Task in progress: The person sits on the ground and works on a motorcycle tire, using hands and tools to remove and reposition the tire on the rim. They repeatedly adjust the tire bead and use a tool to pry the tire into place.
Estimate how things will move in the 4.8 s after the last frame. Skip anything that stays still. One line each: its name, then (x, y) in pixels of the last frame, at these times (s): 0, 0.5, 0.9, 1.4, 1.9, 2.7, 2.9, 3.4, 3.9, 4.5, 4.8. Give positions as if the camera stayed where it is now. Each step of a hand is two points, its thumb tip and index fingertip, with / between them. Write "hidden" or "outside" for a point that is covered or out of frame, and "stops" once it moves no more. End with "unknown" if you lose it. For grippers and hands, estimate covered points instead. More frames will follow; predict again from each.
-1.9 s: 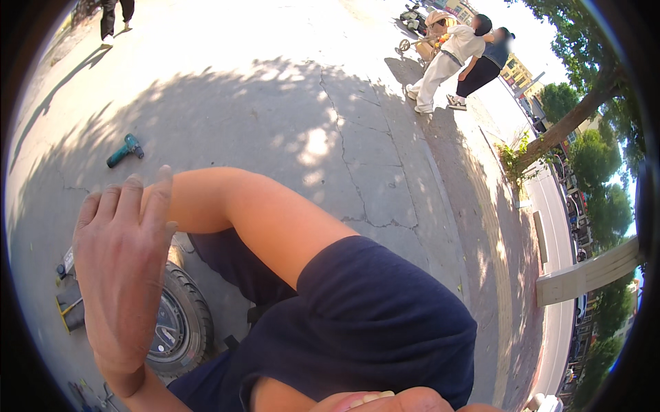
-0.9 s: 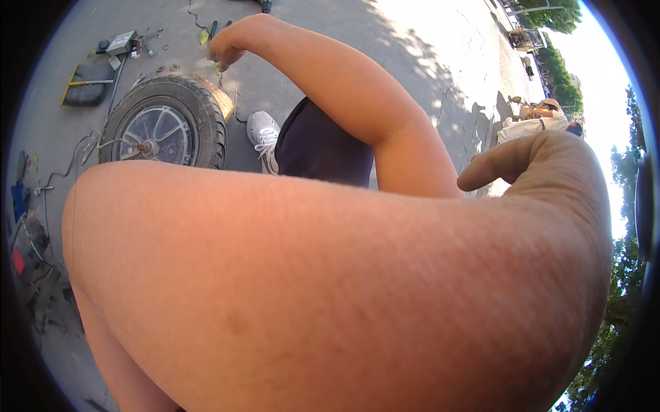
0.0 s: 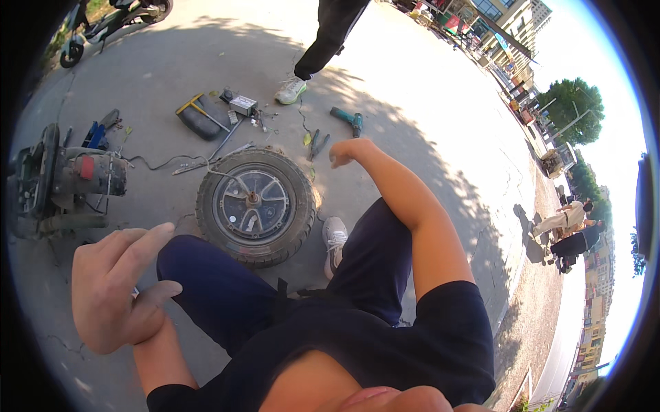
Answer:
metal hex key: hidden outside (310, 50) (294, 118) (287, 158) (278, 222) stops
left hand: (173, 284)/(165, 225) (221, 204)/(219, 190) (190, 240)/(188, 230) (202, 200)/(194, 194) (223, 206)/(220, 208) (271, 230)/(270, 226) (269, 228)/(267, 225) (266, 228)/(264, 223) (266, 227)/(264, 224) stops
right hand: (332, 169)/(335, 160) (353, 12)/(341, 20) outside (299, 115)/(285, 120) (290, 221)/(289, 221) (288, 217)/(286, 215) (287, 214)/(282, 209) stops

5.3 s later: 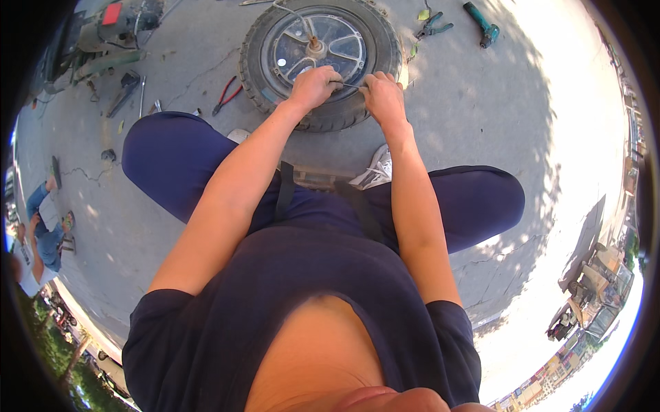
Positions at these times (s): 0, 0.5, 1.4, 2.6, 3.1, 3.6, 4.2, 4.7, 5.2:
metal hex key: (351, 85) (345, 94) (322, 97) (315, 95) (316, 96) (333, 103) (334, 104) (338, 104) (321, 102)
scooter wheel with black tire: (320, 59) (320, 59) (320, 59) (320, 59) (305, 61) (318, 63) (320, 67) (321, 66) (313, 63)
left hand: (339, 86)/(340, 83) (337, 88)/(341, 84) (332, 83)/(321, 90) (295, 56)/(282, 54) (249, 71)/(224, 97) (254, 75)/(234, 97) (252, 75)/(237, 92) (255, 76)/(242, 92) (251, 71)/(241, 96)
right hand: (362, 89)/(368, 85) (347, 107)/(355, 103) (323, 105)/(331, 108) (313, 101)/(304, 112) (316, 103)/(307, 113) (330, 113)/(324, 124) (334, 114)/(329, 126) (337, 116)/(332, 127) (314, 116)/(320, 124)

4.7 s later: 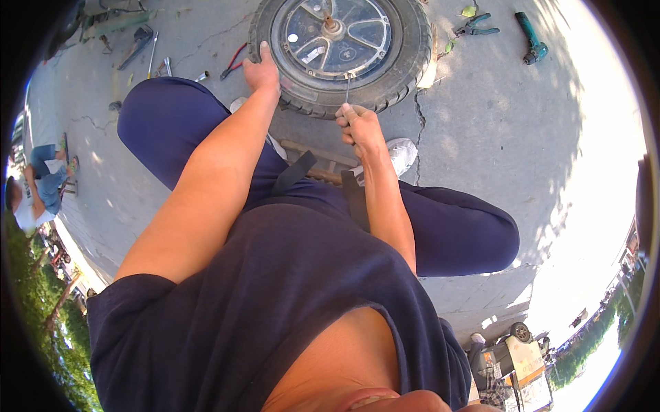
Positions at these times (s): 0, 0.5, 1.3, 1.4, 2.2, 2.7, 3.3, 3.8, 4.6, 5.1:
metal hex key: (348, 91) (331, 84) (347, 89) (349, 91) (363, 89) (355, 74) (399, 59) (396, 54) (360, 31) (364, 31)
scooter wheel with black tire: (339, 41) (328, 34) (346, 32) (347, 34) (339, 42) (346, 39) (348, 35) (350, 35) (340, 36) (340, 36)
left hand: (265, 44)/(253, 57) (260, 38)/(252, 60) (269, 37)/(256, 53) (272, 37)/(256, 53) (266, 46)/(253, 60) (275, 45)/(261, 60) (279, 43)/(265, 59) (279, 44)/(262, 60) (367, 35)/(372, 31) (370, 33)/(367, 30)
right hand: (344, 104)/(336, 115) (320, 97)/(326, 107) (340, 110)/(376, 83) (341, 112)/(376, 84) (374, 106)/(381, 94) (366, 81)/(364, 78) (398, 55)/(406, 60) (390, 57)/(398, 60) (368, 44)/(371, 43) (369, 59)/(375, 54)

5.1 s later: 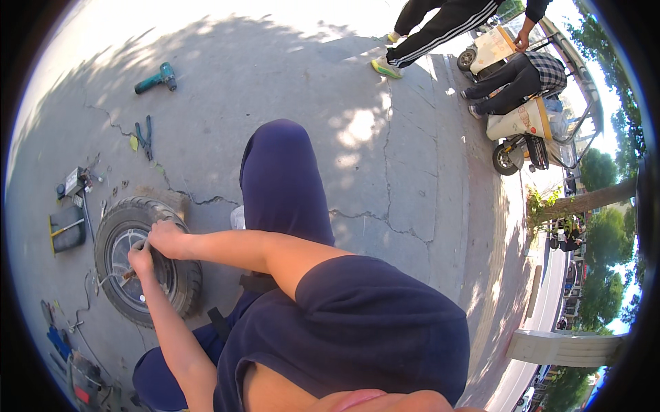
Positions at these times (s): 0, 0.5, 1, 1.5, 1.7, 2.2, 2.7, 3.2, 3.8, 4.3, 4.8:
metal hex key: (145, 243) (164, 248) (165, 228) (163, 227) (162, 228) (160, 228) (163, 228) (160, 230) (154, 227) (136, 207) (132, 214)
left hand: (148, 238)/(147, 239) (152, 258)/(149, 261) (145, 308)/(148, 328) (145, 309)/(148, 329) (146, 309)/(149, 330) (189, 252)/(159, 251) (206, 250)/(174, 246) (208, 245)/(175, 242) (208, 235)/(172, 233) (203, 243)/(172, 241) (205, 245)/(173, 242)
right hand: (164, 245)/(161, 239) (171, 234)/(161, 225) (172, 232)/(156, 213) (171, 229)/(153, 215) (170, 230)/(153, 215) (167, 231)/(150, 214) (168, 224)/(152, 215) (160, 219)/(155, 222) (152, 218)/(150, 218) (132, 208)/(136, 199) (131, 218)/(134, 211)

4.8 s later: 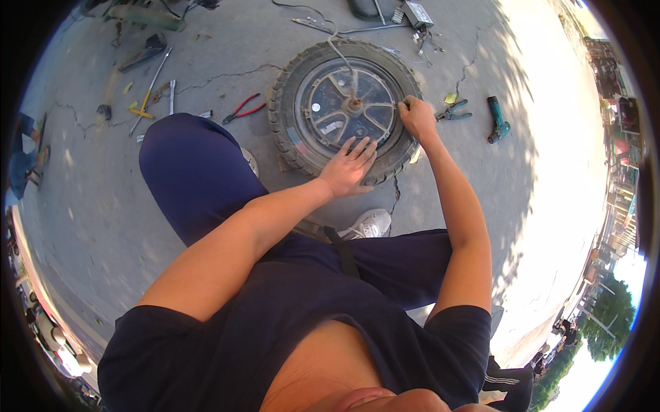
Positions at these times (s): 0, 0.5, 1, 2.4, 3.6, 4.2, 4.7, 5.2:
metal hex key: (402, 104) (399, 104) (399, 106) (395, 104) (398, 105) (394, 110) (395, 103) (399, 117)
right hand: (400, 103)/(404, 106) (398, 103)/(404, 104) (401, 104)/(408, 107) (400, 106)/(403, 109) (400, 108)/(403, 110) (398, 129)/(400, 105) (401, 122)/(401, 99) (404, 119)/(427, 105)

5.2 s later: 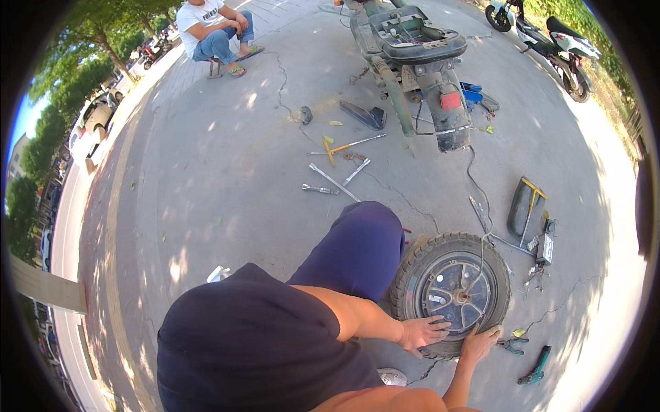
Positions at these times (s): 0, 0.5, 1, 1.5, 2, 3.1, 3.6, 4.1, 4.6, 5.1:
metal hex key: (478, 323) (482, 323) (485, 327) (485, 327) (485, 327) (488, 326) (487, 324) (486, 323) (488, 323) (497, 316)
right hand: (478, 327)/(501, 327) (480, 332)/(500, 326) (534, 388)/(548, 391) unknown

